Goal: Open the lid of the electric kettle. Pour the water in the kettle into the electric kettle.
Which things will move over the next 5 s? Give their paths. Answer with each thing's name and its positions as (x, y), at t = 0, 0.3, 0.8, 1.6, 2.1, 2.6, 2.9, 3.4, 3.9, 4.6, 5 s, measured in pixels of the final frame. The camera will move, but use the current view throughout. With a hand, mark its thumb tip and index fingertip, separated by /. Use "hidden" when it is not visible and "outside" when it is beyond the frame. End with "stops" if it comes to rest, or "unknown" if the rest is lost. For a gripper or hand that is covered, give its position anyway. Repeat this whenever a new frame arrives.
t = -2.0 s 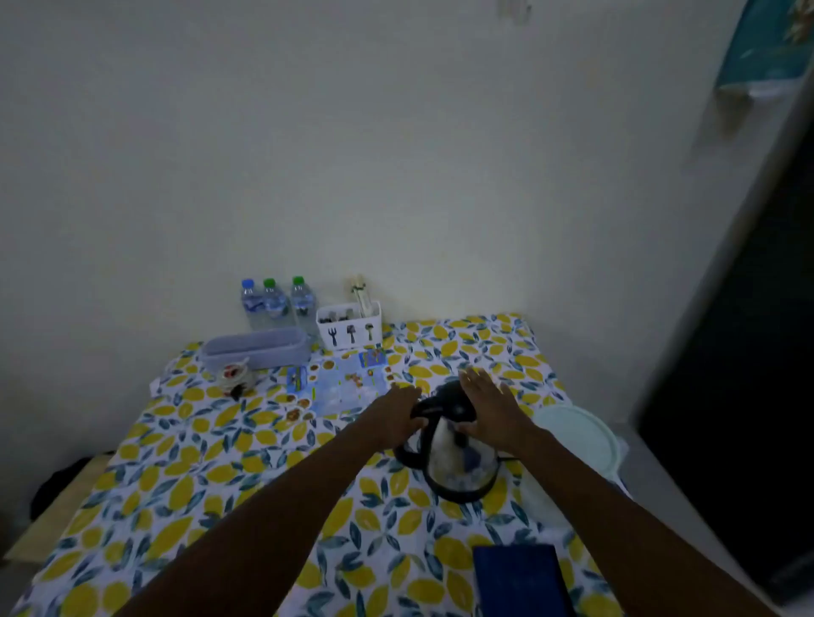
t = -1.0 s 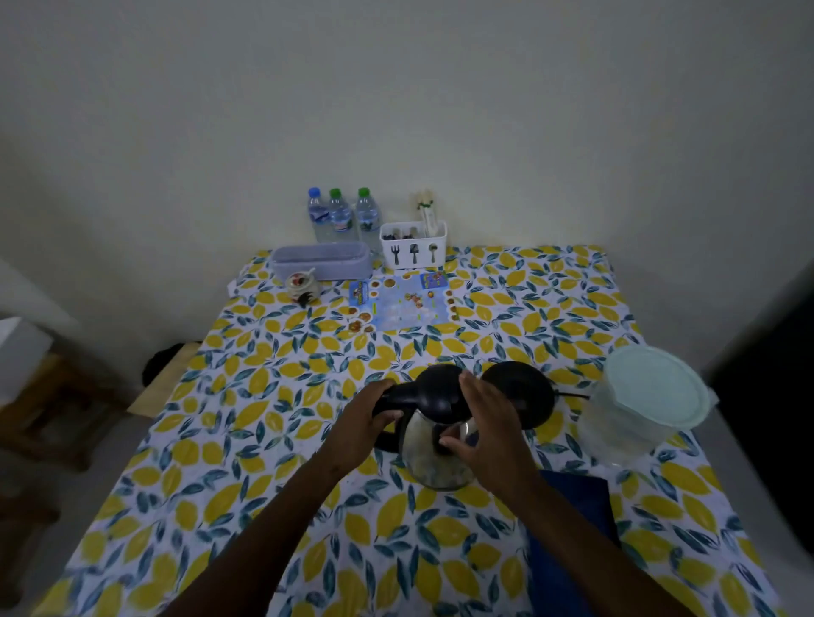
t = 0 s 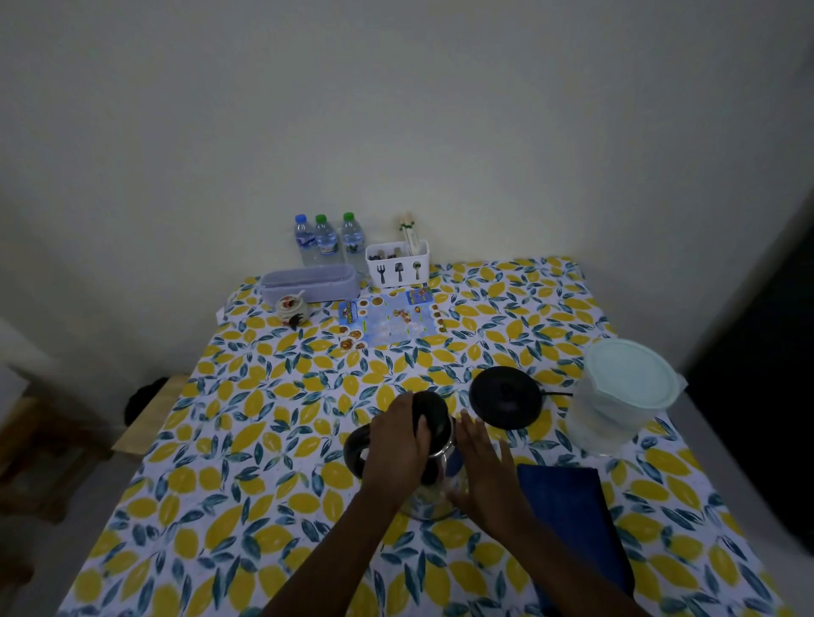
clear plastic pitcher with mint lid: (619, 397) (619, 397) (619, 397) (619, 397) (618, 395) (609, 395) (600, 393) (534, 409) (507, 416) (498, 399) (498, 400)
left hand: (422, 412)/(411, 389) (371, 414)/(373, 392) (376, 429)/(362, 393) (644, 417)/(633, 372) (656, 415)/(642, 358) (653, 413)/(644, 364) (647, 410)/(635, 355) (580, 440)/(563, 360) (535, 454)/(512, 370) (519, 432)/(484, 357) (528, 431)/(482, 357)
right hand: (436, 482)/(464, 419) (425, 492)/(456, 423) (441, 496)/(460, 436) (709, 444)/(717, 432) (661, 364)/(661, 395) (650, 376)/(663, 399) (643, 374)/(655, 398) (574, 366)/(604, 397) (534, 365)/(559, 398) (506, 347)/(538, 367) (503, 348)/(534, 364)

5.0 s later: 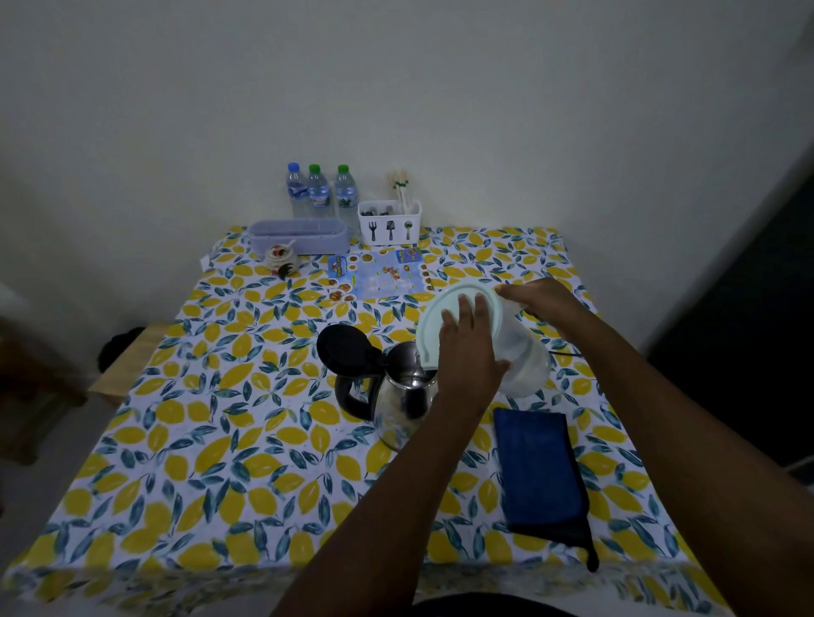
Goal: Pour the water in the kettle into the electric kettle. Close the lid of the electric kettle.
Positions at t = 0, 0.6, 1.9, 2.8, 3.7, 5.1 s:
clear plastic pitcher with mint lid: (485, 338) (488, 340) (489, 344) (494, 348) (585, 337) (596, 338)
left hand: (511, 365)/(474, 297) (511, 362)/(474, 295) (513, 363)/(468, 298) (521, 370)/(501, 302) (602, 352)/(616, 307) (468, 381)/(465, 350)
right hand: (494, 289)/(522, 304) (494, 288)/(521, 309) (491, 286)/(510, 309) (519, 297)/(540, 322) (621, 321)/(627, 340) (482, 419)/(512, 368)

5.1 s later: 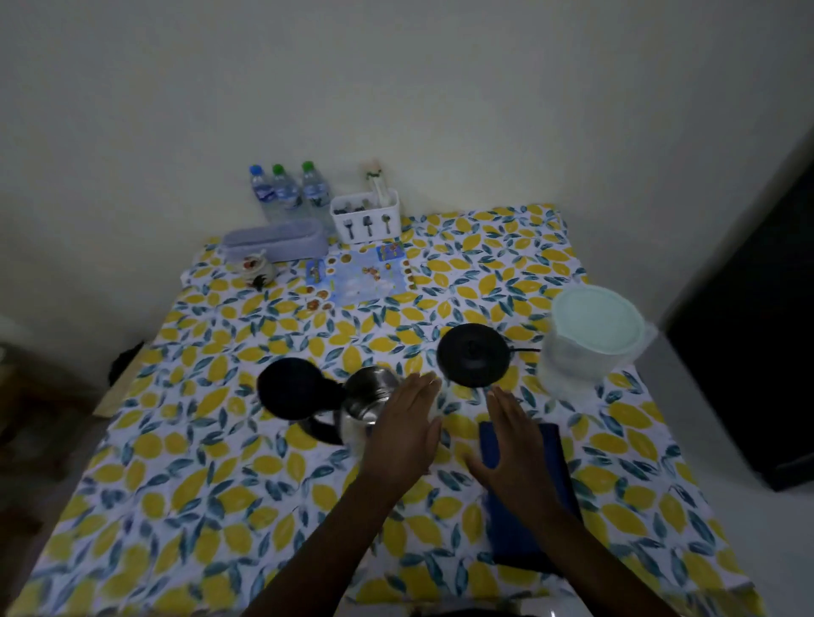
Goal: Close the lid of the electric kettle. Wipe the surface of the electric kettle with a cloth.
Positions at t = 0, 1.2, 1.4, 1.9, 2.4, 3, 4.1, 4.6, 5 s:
steel electric kettle with black lid and handle: (366, 416) (386, 421) (383, 422) (381, 418) (381, 418) (375, 426) (377, 423) (378, 421) (380, 413)
blue cloth with black edging: (532, 490) (532, 490) (532, 490) (531, 486) (527, 475) (408, 409) (418, 391) (418, 436) (378, 440)
left hand: (433, 412)/(430, 377) (384, 408)/(392, 380) (399, 417)/(407, 388) (461, 470)/(469, 443) (447, 458)/(454, 434) (373, 405)/(344, 402) (373, 411)/(347, 404) (372, 411)/(351, 382) (361, 415)/(349, 375)
right hand: (454, 452)/(485, 392) (410, 457)/(435, 399) (441, 471)/(466, 418) (487, 489)/(511, 447) (521, 465)/(519, 436) (392, 374)/(381, 347) (394, 357)/(383, 359) (418, 414)/(416, 392) (349, 440)/(412, 417)

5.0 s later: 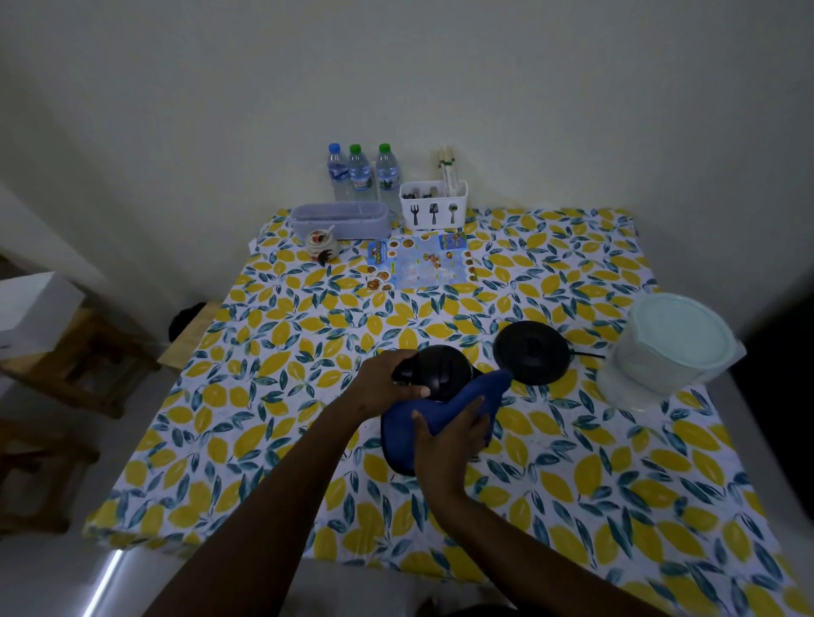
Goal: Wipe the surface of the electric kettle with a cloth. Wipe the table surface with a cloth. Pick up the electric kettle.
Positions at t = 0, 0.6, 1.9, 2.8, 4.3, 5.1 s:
steel electric kettle with black lid and handle: (439, 394) (440, 396) (452, 347) stops
blue cloth with black edging: (439, 420) (447, 432) (515, 435) (467, 452) (622, 496) (612, 442)
left hand: (428, 392)/(417, 353) (428, 391)/(417, 352) (425, 339)/(418, 327) (384, 516)/(354, 462) (511, 491)/(502, 445) (420, 340)/(418, 323)
right hand: (413, 415)/(474, 402) (442, 430)/(487, 403) (478, 445)/(493, 410) (452, 459)/(444, 434) (566, 499)/(578, 485) (448, 351)/(466, 292)

